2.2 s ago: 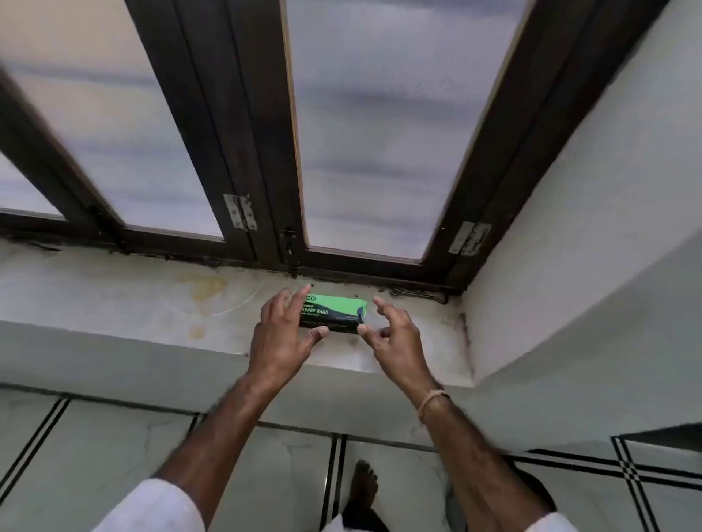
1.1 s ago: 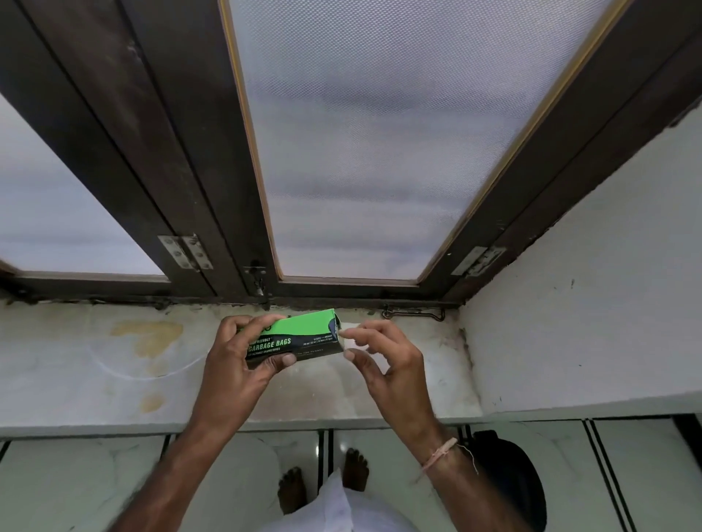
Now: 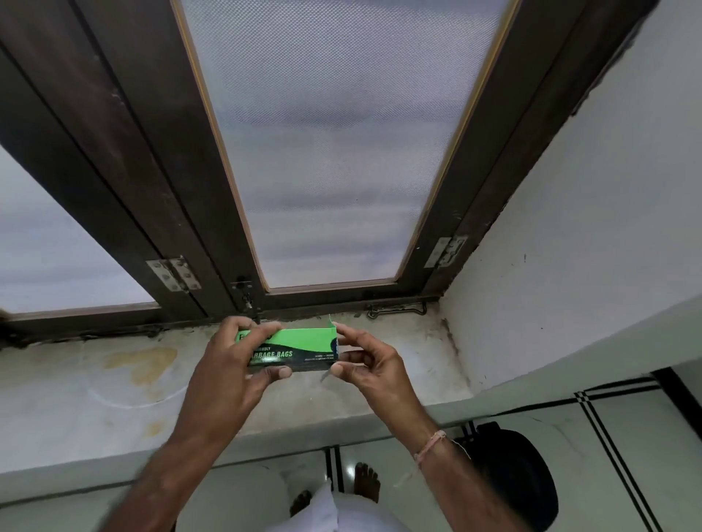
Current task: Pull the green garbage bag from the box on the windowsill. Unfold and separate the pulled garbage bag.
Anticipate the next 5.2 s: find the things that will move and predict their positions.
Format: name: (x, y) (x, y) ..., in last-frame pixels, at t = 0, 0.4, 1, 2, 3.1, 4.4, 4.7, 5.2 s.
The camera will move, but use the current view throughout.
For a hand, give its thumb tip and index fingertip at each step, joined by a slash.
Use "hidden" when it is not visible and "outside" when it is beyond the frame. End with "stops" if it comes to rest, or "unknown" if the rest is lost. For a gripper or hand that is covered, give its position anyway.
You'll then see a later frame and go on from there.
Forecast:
roll of green garbage bags: hidden hidden (347, 367) (343, 370) (341, 417) (379, 435) (382, 435) (385, 438)
single green garbage bag: hidden hidden hidden hidden (387, 409) (416, 425) (415, 424) (421, 427)
left hand: (292, 369)/(282, 325) (294, 368)/(294, 322) (290, 379)/(288, 337) (336, 349)/(345, 339) (350, 375)/(365, 369) (357, 394)/(382, 386) (378, 388)/(387, 381) (387, 390)/(392, 385)
right hand: (330, 367)/(336, 322) (339, 360)/(339, 334) (357, 368)/(352, 358) (340, 360)/(346, 369) (396, 357)/(393, 369) (403, 373)/(407, 387) (409, 371)/(390, 375) (402, 386)/(406, 392)

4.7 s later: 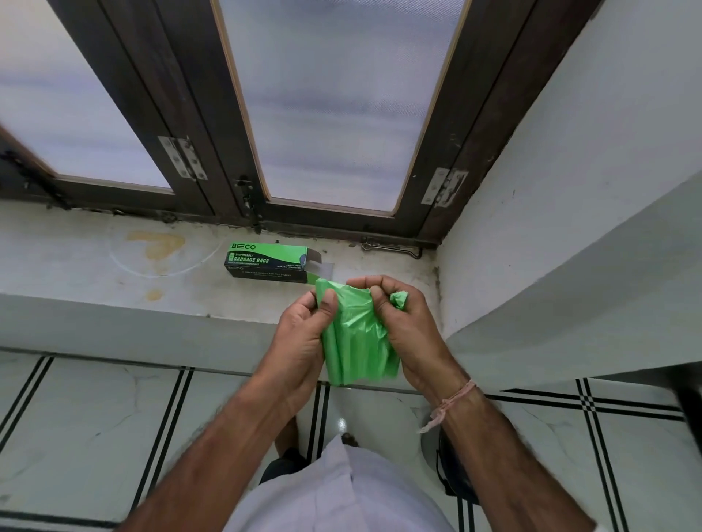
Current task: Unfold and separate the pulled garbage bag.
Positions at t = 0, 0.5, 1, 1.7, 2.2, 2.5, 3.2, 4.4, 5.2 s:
roll of green garbage bags: (330, 332) (330, 333) (336, 343) (334, 343) (336, 346) (335, 348) (337, 350) (339, 342) (349, 342)
single green garbage bag: (364, 332) (368, 334) (367, 342) (373, 342) (371, 346) (376, 344) (370, 348) (376, 338) (378, 338)
left hand: (335, 289)/(350, 291) (340, 290)/(353, 295) (329, 296)/(355, 301) (326, 301)/(347, 302) (333, 302)/(354, 302) (326, 307)/(348, 308) (325, 305)/(350, 307) (331, 303)/(353, 303) (340, 301)/(361, 300)
right hand: (372, 286)/(353, 286) (361, 297)/(363, 302) (357, 296)/(353, 307) (377, 296)/(368, 292) (356, 303)/(356, 304) (368, 302)/(368, 302) (354, 306)/(357, 310) (357, 300)/(357, 301) (370, 293)/(364, 299)

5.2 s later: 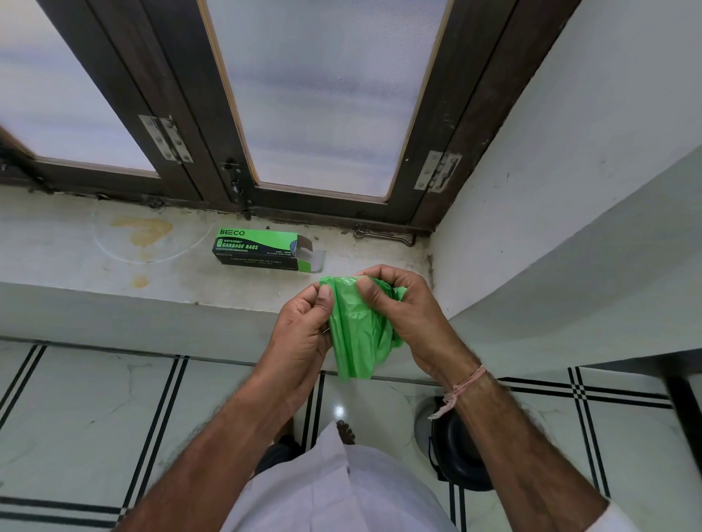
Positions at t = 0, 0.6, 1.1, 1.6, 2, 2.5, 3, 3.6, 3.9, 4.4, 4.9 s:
roll of green garbage bags: (338, 329) (339, 334) (335, 338) (330, 338) (334, 336) (327, 331) (322, 341) (321, 328) (311, 324) (310, 326) (302, 318)
single green garbage bag: (367, 326) (370, 330) (369, 332) (368, 337) (366, 332) (362, 328) (359, 339) stops
left hand: (329, 287)/(351, 287) (339, 289)/(356, 289) (331, 292)/(350, 292) (331, 292)/(344, 295) (332, 291)/(353, 292) (324, 287)/(350, 292) (333, 297)/(347, 302) (338, 290)/(343, 298) (325, 283)/(331, 290) (318, 277)/(324, 286) (312, 270)/(319, 281)
right hand: (359, 279)/(354, 285) (358, 289)/(356, 285) (360, 293)/(356, 288) (356, 297)/(353, 299) (364, 281)/(345, 292) (354, 294)/(354, 296) (346, 304)/(349, 303) (351, 293)/(352, 296) (343, 307)/(343, 303) (363, 291)/(360, 296) (346, 305)/(344, 310)

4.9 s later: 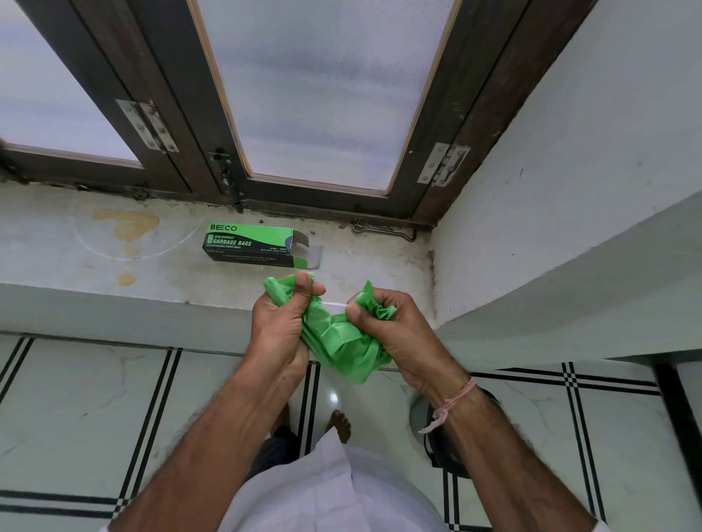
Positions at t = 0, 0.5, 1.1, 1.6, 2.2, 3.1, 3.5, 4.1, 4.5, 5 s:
green and black garbage bag box: (249, 243) (249, 243) (249, 243) (249, 243) (249, 243) (267, 252) (273, 247) (278, 246) stops
roll of green garbage bags: (299, 321) (296, 323) (285, 320) (293, 285) (286, 270) (319, 263) hidden hidden hidden hidden
single green garbage bag: (359, 340) (361, 333) (381, 349) (337, 344) (325, 326) (346, 303) (338, 292) (323, 295) (327, 291) (319, 299)
left hand: (310, 271)/(316, 281) (297, 270)/(300, 280) (284, 266)/(292, 277) (263, 244)/(290, 247) (283, 254)/(285, 257) (264, 271)/(265, 232) (276, 267)/(267, 227) (285, 271)/(277, 231) (283, 273)/(276, 233) (280, 275)/(274, 232)
right hand: (346, 308)/(344, 313) (366, 292)/(364, 301) (360, 298)/(356, 304) (318, 299)/(313, 294) (313, 288)/(314, 278) (345, 264)/(341, 259) (339, 253)/(336, 250) (320, 258)/(347, 227) (325, 255)/(342, 236) (316, 262)/(328, 240)

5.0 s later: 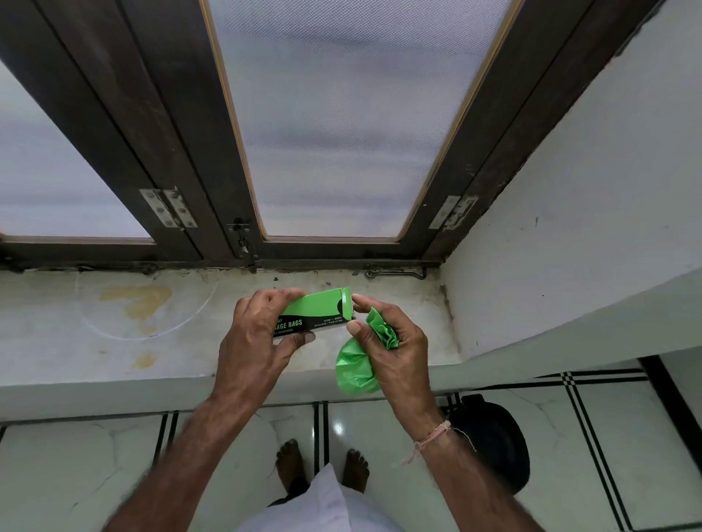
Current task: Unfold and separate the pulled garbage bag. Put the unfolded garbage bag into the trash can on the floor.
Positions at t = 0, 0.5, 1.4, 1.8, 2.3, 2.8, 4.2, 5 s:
single green garbage bag: (361, 358) (361, 358) (383, 367) (433, 431) outside outside outside outside
left hand: (312, 335)/(302, 294) (310, 339)/(301, 297) (411, 374)/(382, 333) (398, 392)/(391, 382) outside outside outside outside
right hand: (353, 321)/(359, 297) (354, 319)/(358, 298) (395, 301)/(368, 318) (449, 419)/(439, 406) outside outside outside outside

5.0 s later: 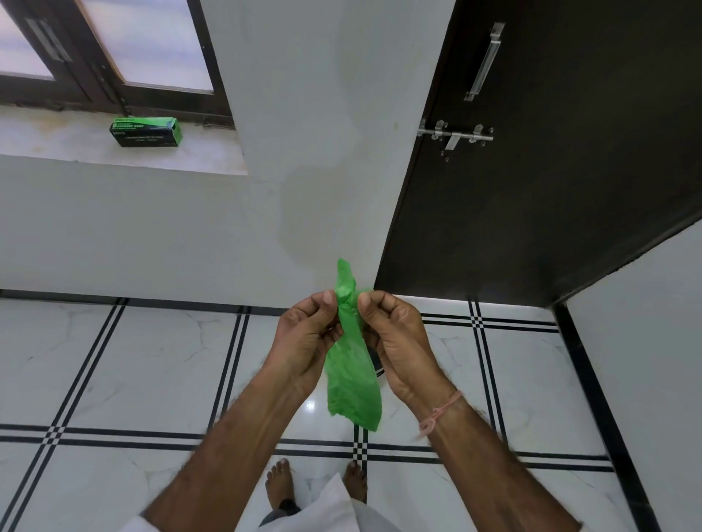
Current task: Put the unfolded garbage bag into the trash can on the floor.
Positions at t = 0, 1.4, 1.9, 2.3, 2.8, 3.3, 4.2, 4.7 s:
single green garbage bag: (351, 356) (360, 331) (365, 312) (363, 339) (368, 370) (352, 348) (345, 337) (372, 345)
left hand: (335, 296)/(346, 300) (348, 300)/(360, 306) (352, 303)/(362, 312) (296, 306)/(302, 306) (353, 302)/(362, 309) (376, 328)/(375, 317) (266, 311)/(285, 319) (347, 331)/(333, 316)
right hand: (358, 300)/(350, 302) (379, 297)/(363, 294) (382, 294)/(366, 296) (408, 287)/(390, 295) (391, 281)/(386, 304) (373, 306)/(361, 323) (418, 314)/(410, 314) (396, 304)/(383, 303)

